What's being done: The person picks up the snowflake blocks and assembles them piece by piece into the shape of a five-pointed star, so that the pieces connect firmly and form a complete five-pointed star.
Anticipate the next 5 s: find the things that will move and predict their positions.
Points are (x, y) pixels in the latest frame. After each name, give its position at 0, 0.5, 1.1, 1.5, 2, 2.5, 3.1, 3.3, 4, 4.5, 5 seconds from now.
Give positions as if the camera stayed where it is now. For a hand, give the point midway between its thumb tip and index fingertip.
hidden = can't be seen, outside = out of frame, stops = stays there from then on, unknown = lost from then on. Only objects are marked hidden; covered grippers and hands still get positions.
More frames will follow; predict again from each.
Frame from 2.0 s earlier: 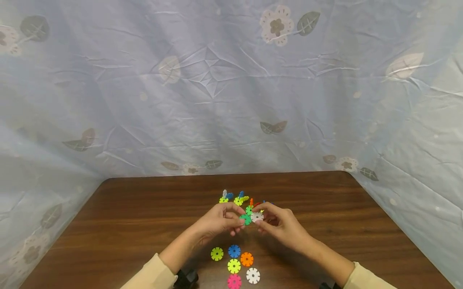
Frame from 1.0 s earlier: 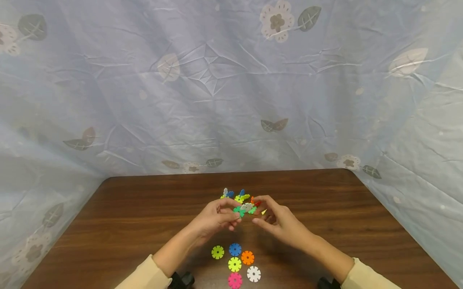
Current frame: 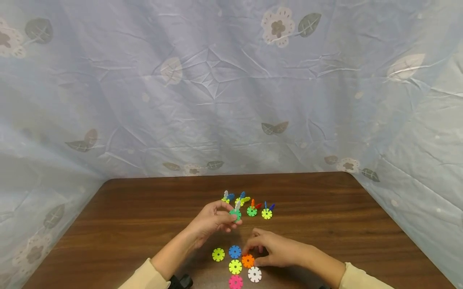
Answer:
pale off-white snowflake block: (237, 207) (237, 210) (242, 212) (245, 212) (243, 213) (238, 206) stops
orange snowflake block: (248, 261) (250, 260) (251, 218) (249, 217) (246, 218) (241, 211) (241, 213) stops
bright white snowflake block: (255, 275) (255, 275) (255, 275) (255, 275) (255, 275) (255, 275) (254, 277) (255, 272) (255, 211) (252, 213) (251, 213)
right hand: (247, 260) (249, 254) (251, 216) (249, 217) (245, 218) (249, 221) (253, 275) (253, 270) (255, 212) (252, 213) (251, 213)

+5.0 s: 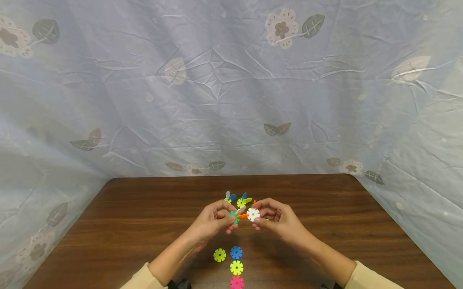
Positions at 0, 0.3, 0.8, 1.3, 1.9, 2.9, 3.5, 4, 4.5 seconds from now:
teal-green snowflake block: (234, 218) (234, 216) (234, 216) (234, 216) (231, 218) (224, 217) stops
pale off-white snowflake block: (241, 210) (241, 209) (240, 207) (241, 209) (237, 209) (230, 209) stops
orange snowflake block: (242, 216) (241, 216) (242, 214) (242, 214) (239, 216) (232, 215) stops
bright white snowflake block: (253, 214) (252, 214) (253, 212) (252, 213) (249, 214) (242, 212) stops
left hand: (236, 215) (235, 215) (236, 214) (237, 213) (247, 212) (241, 212) stops
right hand: (253, 214) (252, 214) (251, 211) (251, 212) (249, 214) (272, 204) (266, 208) (264, 209) (270, 205)

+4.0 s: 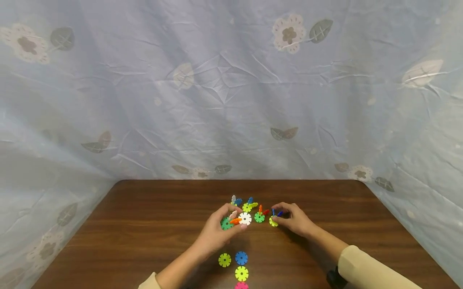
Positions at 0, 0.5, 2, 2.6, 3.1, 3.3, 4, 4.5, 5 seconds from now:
pale off-white snowflake block: (233, 215) (234, 214) (237, 217) (238, 219) (241, 218) (241, 220) (240, 224) (241, 215) (238, 214)
bright white snowflake block: (245, 218) (246, 217) (249, 218) (250, 221) (253, 221) (253, 223) (251, 229) (253, 217) (249, 217)
yellow and blue snowflake cluster: (275, 218) (280, 215) (268, 227) (267, 227) (269, 227) (269, 229) (267, 234) (268, 223) (264, 223)
right hand: (270, 214) (276, 209) (261, 224) (260, 224) (262, 224) (262, 226) (259, 230) (262, 221) (258, 218)

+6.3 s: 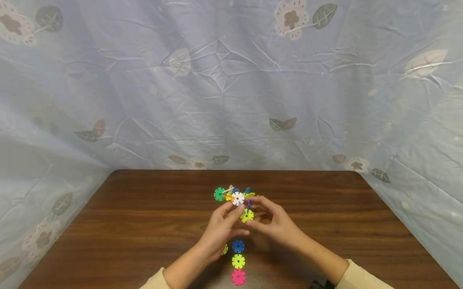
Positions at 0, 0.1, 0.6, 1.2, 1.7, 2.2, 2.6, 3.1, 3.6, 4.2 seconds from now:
teal-green snowflake block: (220, 194) (220, 194) (221, 188) (222, 185) (213, 180) (217, 179) (218, 182) (222, 183) (227, 184) (228, 186)
pale off-white snowflake block: (229, 189) (229, 190) (229, 186) (231, 183) (222, 179) (226, 181) (226, 183) (231, 184) (235, 187) (236, 187)
orange snowflake block: (228, 197) (228, 197) (228, 192) (228, 190) (220, 186) (223, 186) (223, 189) (227, 190) (232, 191) (233, 192)
bright white snowflake block: (238, 198) (238, 199) (236, 195) (236, 194) (228, 191) (230, 193) (230, 194) (234, 196) (238, 199) (239, 200)
yellow and blue snowflake cluster: (247, 213) (247, 213) (242, 209) (240, 210) (230, 207) (231, 209) (231, 211) (234, 214) (236, 216) (237, 216)
blue snowflake block: (238, 246) (238, 246) (238, 246) (238, 246) (238, 246) (239, 247) (249, 236) (254, 204) (251, 206) (252, 207)
left hand: (246, 203) (245, 204) (244, 205) (242, 204) (232, 201) (232, 201) (233, 203) (237, 207) (241, 210) (242, 210)
right hand: (244, 210) (244, 211) (243, 212) (239, 213) (244, 228) (237, 247) (245, 236) (254, 204) (251, 206) (251, 207)

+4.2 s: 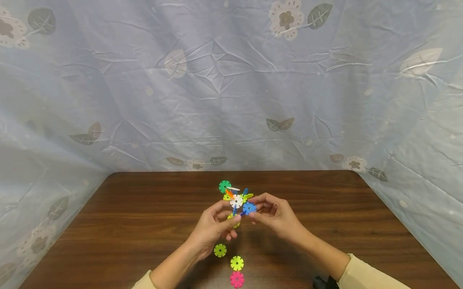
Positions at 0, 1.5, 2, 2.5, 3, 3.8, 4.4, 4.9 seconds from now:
teal-green snowflake block: (225, 187) (225, 179) (218, 176) (217, 177) (218, 177) (223, 175) (225, 177) (226, 178)
pale off-white snowflake block: (234, 189) (232, 183) (225, 181) (224, 182) (225, 181) (229, 180) (232, 182) (233, 183)
orange snowflake block: (230, 193) (227, 187) (220, 184) (219, 185) (220, 185) (225, 183) (227, 185) (228, 186)
bright white snowflake block: (237, 201) (230, 195) (224, 193) (222, 193) (224, 193) (227, 192) (229, 194) (230, 194)
yellow and blue snowflake cluster: (235, 218) (221, 209) (216, 207) (215, 207) (215, 208) (219, 206) (221, 208) (222, 210)
blue snowflake block: (250, 209) (238, 206) (231, 203) (231, 204) (232, 204) (236, 202) (237, 205) (238, 205)
left hand: (240, 211) (233, 201) (226, 199) (225, 199) (226, 200) (231, 200) (233, 202) (235, 203)
right hand: (249, 209) (262, 195) (256, 207) (251, 199) (252, 200) (255, 201) (250, 198) (249, 199)

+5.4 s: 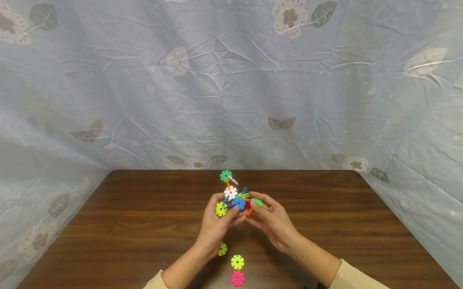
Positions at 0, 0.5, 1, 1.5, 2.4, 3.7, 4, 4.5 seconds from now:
bright white snowflake block: (231, 193) (230, 195) (231, 196) (229, 194) (227, 194) (224, 189) stops
yellow and blue snowflake cluster: (223, 207) (223, 209) (223, 211) (221, 208) (220, 208) (215, 204) stops
blue snowflake block: (239, 204) (238, 205) (239, 207) (237, 204) (234, 205) (231, 200) stops
green, orange and red snowflake cluster: (252, 206) (254, 205) (254, 202) (252, 204) (251, 209) (244, 210) (244, 209) (244, 213)
left hand: (234, 201) (234, 203) (235, 204) (233, 201) (232, 202) (226, 197) stops
right hand: (250, 197) (251, 197) (252, 199) (250, 201) (246, 205) (245, 200) (243, 205) (241, 211)

